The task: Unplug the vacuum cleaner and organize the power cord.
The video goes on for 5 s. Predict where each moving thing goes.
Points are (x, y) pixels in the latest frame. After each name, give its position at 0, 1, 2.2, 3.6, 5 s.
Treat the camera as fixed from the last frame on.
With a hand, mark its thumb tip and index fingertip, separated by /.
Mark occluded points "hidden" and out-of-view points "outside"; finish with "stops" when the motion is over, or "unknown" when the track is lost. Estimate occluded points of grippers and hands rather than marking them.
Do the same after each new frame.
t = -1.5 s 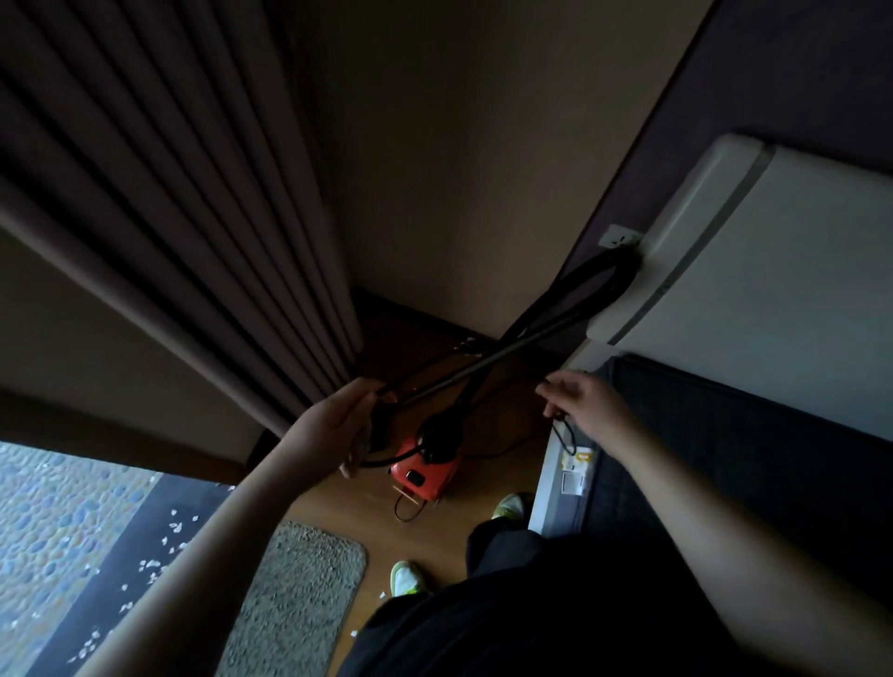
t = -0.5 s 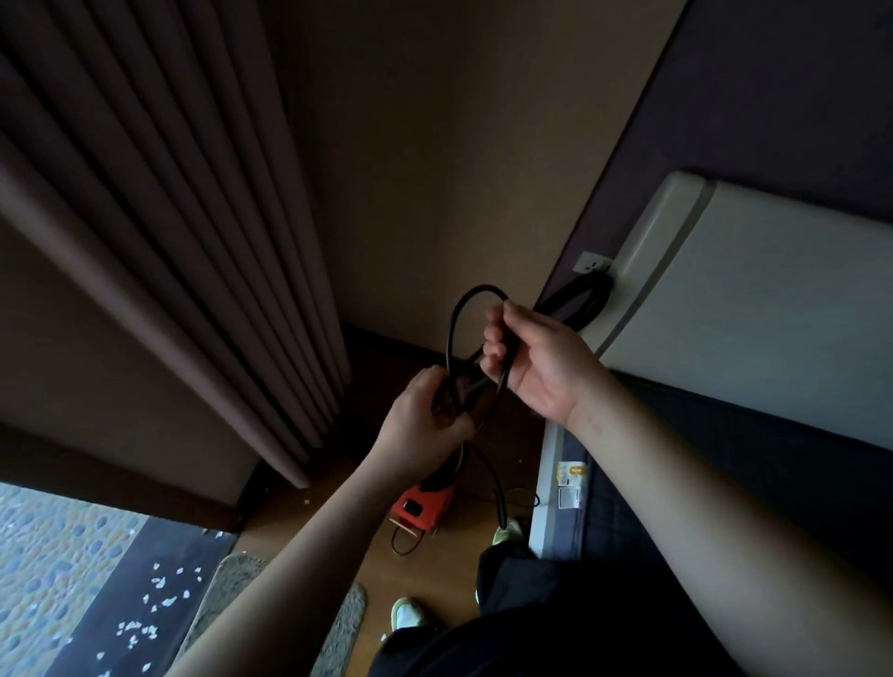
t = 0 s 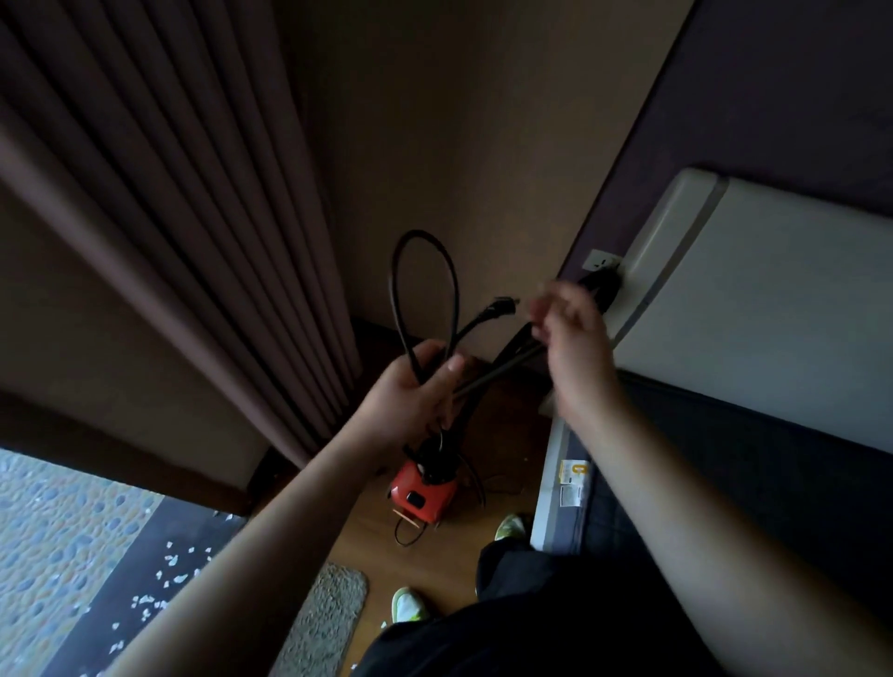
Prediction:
black power cord: (430, 349) (455, 376) (450, 377) (426, 491) (450, 490)
left hand: (458, 357)/(458, 367) (470, 411)/(465, 384) (471, 391)/(475, 399) (436, 483)/(444, 486) (466, 486)/(464, 487)
right hand: (543, 311)/(532, 287) (556, 366)/(539, 385) (504, 311)/(488, 328) (473, 466)/(473, 464) (454, 460)/(456, 474)

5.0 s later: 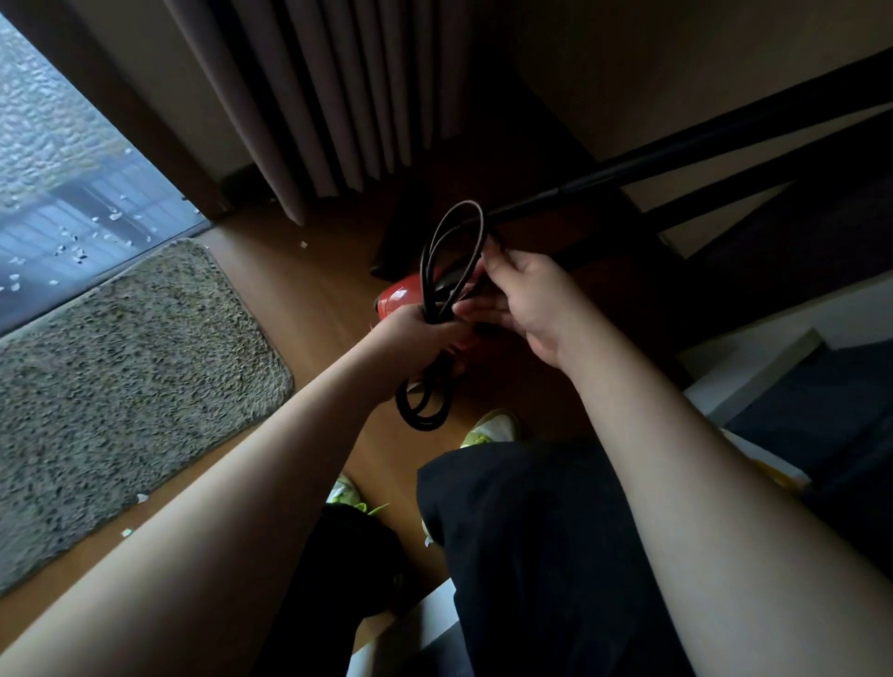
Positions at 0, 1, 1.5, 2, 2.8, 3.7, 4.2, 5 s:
black power cord: (438, 307) (384, 354) (371, 364) (323, 338) (313, 308) (330, 316) (286, 279) (279, 289)
left hand: (476, 327)/(471, 329) (407, 360)/(409, 374) (376, 382)/(380, 393) (333, 343)/(330, 365) (312, 317)/(317, 325) (322, 336)/(330, 345) (274, 286)/(292, 291) (299, 301)/(305, 310)
right hand: (484, 246)/(467, 278) (452, 309)/(440, 283) (463, 286)/(446, 273) (467, 281)/(455, 269) (463, 296)/(449, 278) (377, 453)/(388, 448) (301, 406)/(290, 403) (378, 311)/(359, 321)

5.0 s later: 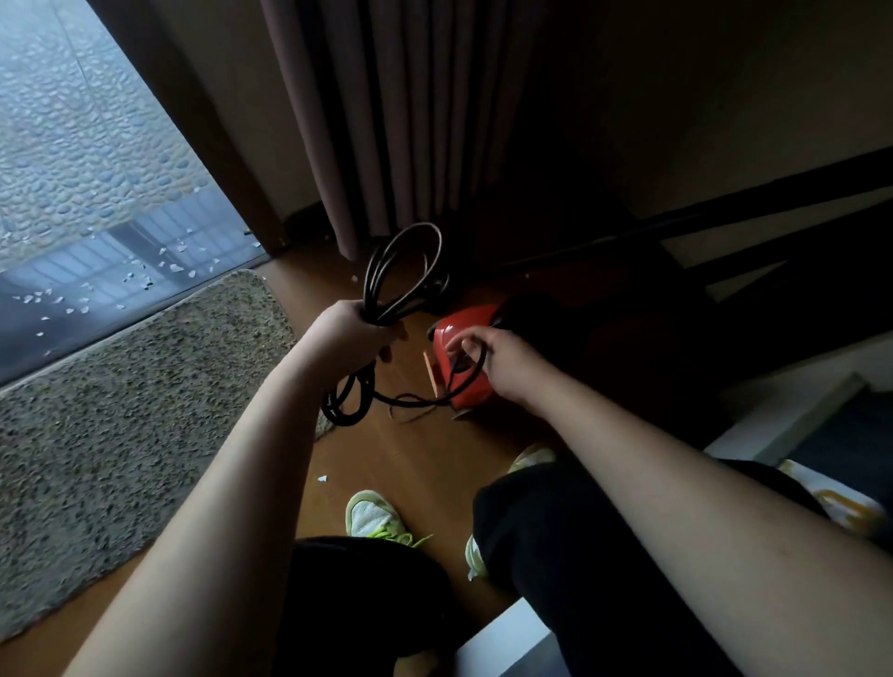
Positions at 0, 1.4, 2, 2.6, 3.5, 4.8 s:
black power cord: (380, 318) (423, 346) (440, 327) (403, 304) (539, 339) hidden
black vacuum wand with floor nozzle: (684, 221) (684, 221) (684, 221) (684, 221) (684, 221) (717, 214)
left hand: (398, 330)/(403, 338) (430, 344)/(438, 355) (464, 317)/(477, 334) (432, 294)/(426, 307) (514, 302)/(487, 256) (603, 266)/(597, 226)
right hand: (465, 341)/(445, 350) (529, 280)/(489, 284) (472, 324)/(470, 330) (468, 297)/(467, 331) (549, 307)/(542, 309) unknown

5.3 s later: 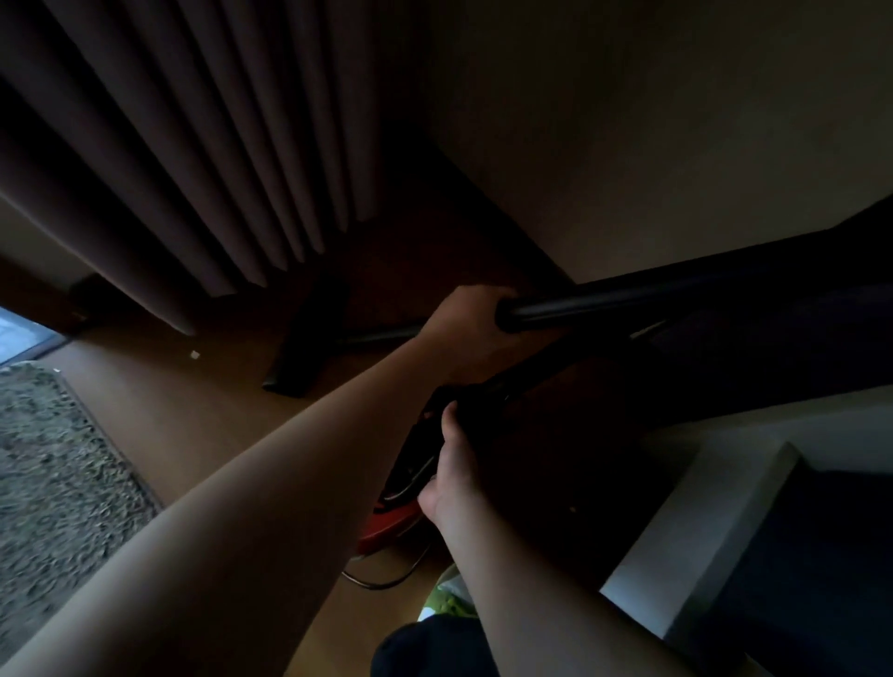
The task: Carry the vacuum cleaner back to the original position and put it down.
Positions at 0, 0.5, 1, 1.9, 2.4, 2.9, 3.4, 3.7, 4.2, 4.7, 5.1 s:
black vacuum wand with floor nozzle: (593, 300) (639, 20) hidden hidden hidden hidden hidden hidden hidden hidden hidden
left hand: (530, 331)/(520, 320) (483, 315)/(469, 278) unknown

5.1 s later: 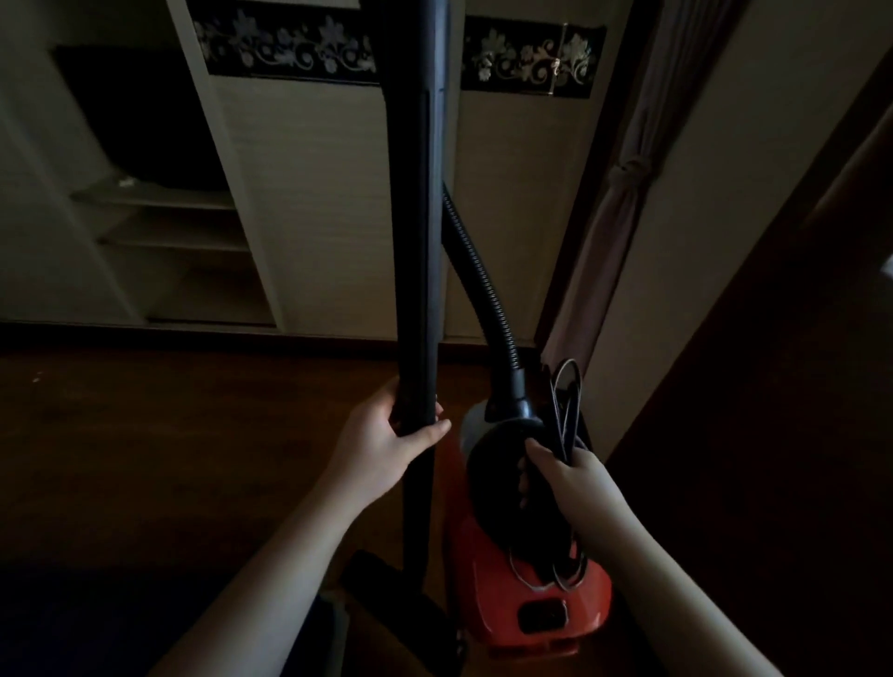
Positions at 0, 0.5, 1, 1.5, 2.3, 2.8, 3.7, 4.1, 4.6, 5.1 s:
black power cord: (565, 454) (510, 305) (372, 255) (209, 225) outside outside outside outside outside outside
red canister vacuum cleaner: (523, 537) (504, 360) (379, 305) (216, 267) (5, 232) outside outside outside outside outside
black vacuum wand with floor nozzle: (419, 279) (403, 181) (244, 167) (71, 163) outside outside outside outside outside hidden
left hand: (448, 422)/(437, 406) (437, 281)/(421, 269) (307, 248)/(296, 242) (136, 223)/(119, 213) outside outside outside outside outside outside
right hand: (525, 441)/(519, 466) (489, 310)/(485, 322) (359, 268)/(359, 278) (200, 234)/(199, 244) outside outside outside outside outside outside

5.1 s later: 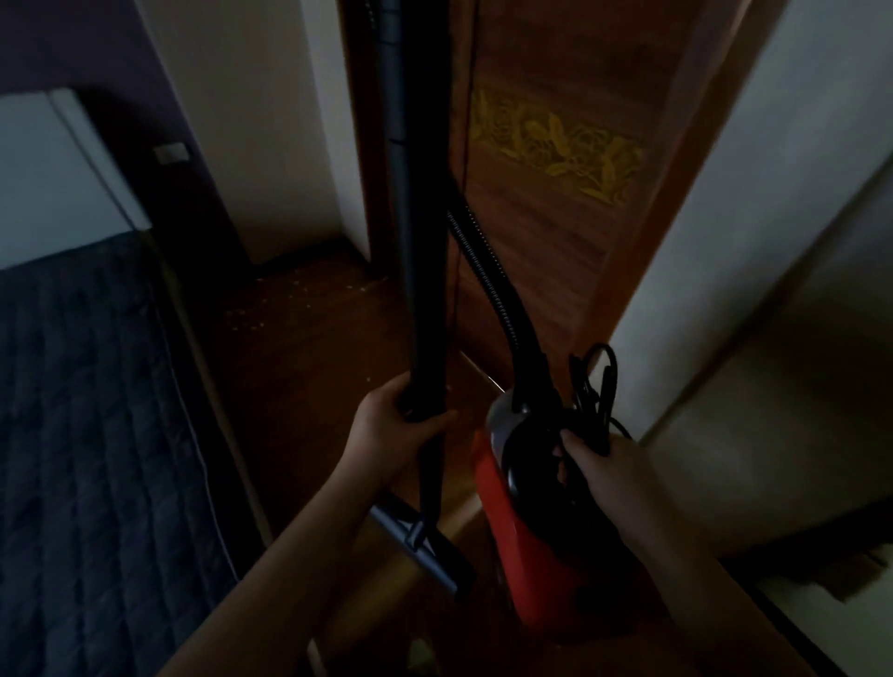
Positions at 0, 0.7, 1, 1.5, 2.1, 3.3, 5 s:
black power cord: (594, 419) (435, 212) (379, 182) (270, 165) (220, 134) (190, 155) hidden
red canister vacuum cleaner: (551, 516) (430, 274) (387, 228) (268, 201) (219, 165) (180, 165) (238, 283)
black vacuum wand with floor nozzle: (426, 272) (301, 134) (247, 103) (134, 94) (105, 86) (97, 125) (181, 222)
left hand: (452, 416)/(443, 384) (352, 221)/(334, 208) (308, 187)/(288, 169) (207, 166)/(190, 155) (163, 144)/(150, 136) (142, 148)/(134, 151) (192, 222)/(181, 220)
right hand: (560, 428)/(551, 457) (416, 222)/(417, 236) (363, 198)/(368, 203) (262, 179)/(270, 188) (210, 145)/(215, 152) (185, 161)/(188, 161) (235, 275)/(245, 280)

